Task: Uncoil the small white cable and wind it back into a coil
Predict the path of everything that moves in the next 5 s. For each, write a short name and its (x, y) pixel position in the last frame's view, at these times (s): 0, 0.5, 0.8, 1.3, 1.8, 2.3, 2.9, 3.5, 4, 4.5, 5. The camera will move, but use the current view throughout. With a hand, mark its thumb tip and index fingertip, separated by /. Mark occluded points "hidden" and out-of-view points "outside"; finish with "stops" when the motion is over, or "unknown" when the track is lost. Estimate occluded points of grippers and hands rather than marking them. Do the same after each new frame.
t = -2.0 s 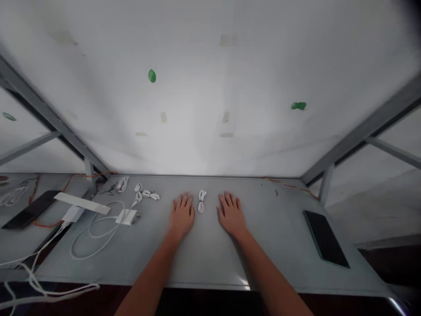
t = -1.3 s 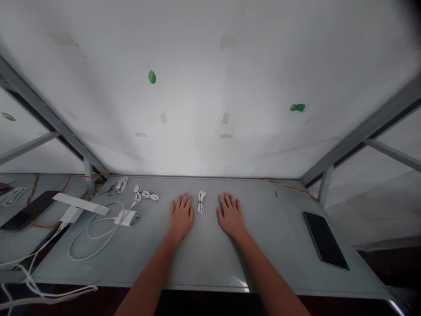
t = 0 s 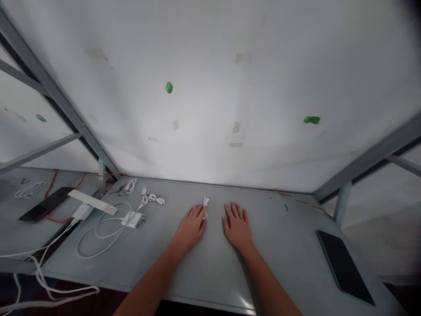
small white cable: (205, 208) (185, 199) (155, 190) (165, 186) stops
small white cable: (157, 199) (157, 199) (157, 199) (183, 207) (223, 202) (217, 211) (218, 216) (214, 215) (201, 204) (211, 212) (255, 203)
black twist tie: hidden hidden hidden hidden (221, 201) (219, 205) (216, 211) (217, 213) (238, 208) (271, 245) (271, 245)
left hand: (205, 220)/(208, 208) (183, 206)/(183, 204) (165, 199)/(163, 194) (176, 209)/(180, 207) (216, 211)/(222, 204) (213, 209)/(214, 205) (214, 206)/(216, 211) (220, 214)/(218, 212) (201, 199)/(198, 201) (209, 203)/(208, 206) (175, 191)/(171, 182)
right hand: (225, 218)/(226, 206) (225, 218)/(226, 206) (224, 217)/(225, 205) (219, 205)/(217, 210) (222, 201)/(214, 203) (215, 205)/(214, 215) (217, 208)/(216, 216) (215, 212)/(212, 220) (242, 211)/(243, 220) (231, 207)/(228, 199) (259, 205)/(255, 200)

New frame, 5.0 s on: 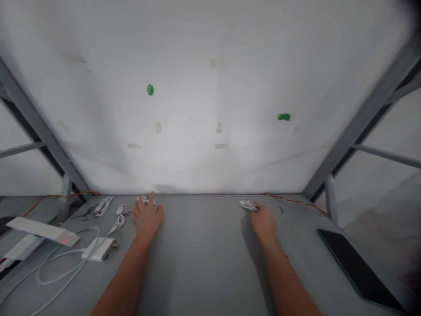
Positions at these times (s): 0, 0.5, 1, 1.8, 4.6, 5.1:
small white cable: (145, 200) (196, 213) (205, 216) (207, 220) (243, 207) (243, 207)
small white cable: (120, 217) (120, 217) (120, 217) (120, 217) (209, 215) (207, 225)
black twist tie: hidden hidden (209, 217) (208, 221) (256, 237) (256, 237)
black twist tie: (126, 213) (126, 213) (126, 213) (126, 213) (210, 214) (211, 221)
left hand: (159, 205)/(154, 195) (194, 218)/(193, 218) (209, 222)/(204, 214) (200, 215)/(197, 198) (212, 225)/(206, 226) (215, 229)/(214, 217)
right hand: (253, 210)/(249, 206) (209, 219)/(207, 224) (209, 215)/(213, 225) (209, 218)/(214, 228) (211, 211)/(211, 220) (210, 219)/(213, 226)

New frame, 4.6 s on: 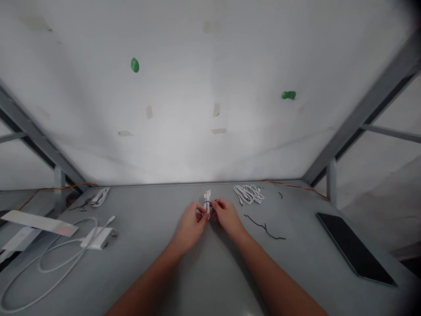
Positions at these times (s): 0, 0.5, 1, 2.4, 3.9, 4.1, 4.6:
small white cable: (208, 203) (206, 213) (207, 209) (186, 208) (199, 208) (185, 197) (197, 207)
black twist tie: (209, 202) (209, 209) (211, 205) (262, 230) stops
left hand: (211, 212)/(205, 213) (213, 216)/(212, 204) (205, 209)/(201, 191) (185, 199)/(188, 200) (180, 199)/(178, 194) (127, 195)/(123, 192) (158, 188)/(158, 188)
right hand: (209, 199)/(210, 208) (208, 207)/(212, 214) (209, 207)/(212, 214) (269, 210)/(271, 206) unknown

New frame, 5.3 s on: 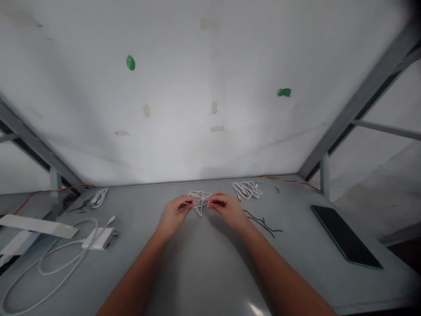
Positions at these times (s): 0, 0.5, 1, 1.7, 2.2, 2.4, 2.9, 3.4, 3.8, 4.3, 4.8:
small white cable: (200, 201) (196, 201) (198, 210) (201, 206) (204, 209) (205, 207) (208, 206) (200, 203) (196, 199) (201, 200) (201, 202)
black twist tie: (254, 217) (254, 217) (254, 217) (254, 217) (254, 217) (254, 217) (254, 217) (252, 212) (246, 197) (206, 201) (197, 199)
left hand: (195, 203)/(198, 202) (152, 183)/(152, 180) (178, 202)/(175, 208) (193, 195)/(195, 196) (202, 200)/(205, 203) (200, 198)/(202, 200) (202, 200)/(206, 198) (193, 199)/(193, 210) (193, 195)/(192, 207) (203, 203)/(203, 206) (202, 199)/(200, 209)
right hand: (208, 205)/(204, 202) (235, 182)/(235, 184) (216, 211)/(223, 205) (205, 209)/(204, 199) (208, 195)/(204, 204) (210, 194)/(209, 201) (210, 196)/(210, 201) (252, 212)/(252, 210) (246, 198)/(242, 197) (205, 202)/(209, 204) (203, 207)/(196, 211)

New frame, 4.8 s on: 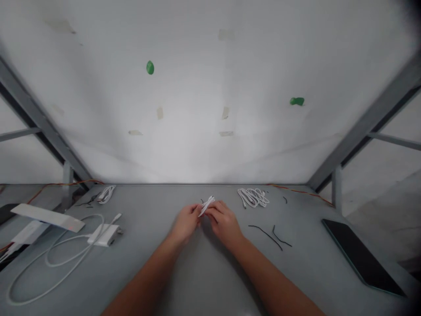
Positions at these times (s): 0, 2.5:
small white cable: (207, 206) (204, 215)
black twist tie: (204, 203) (206, 212)

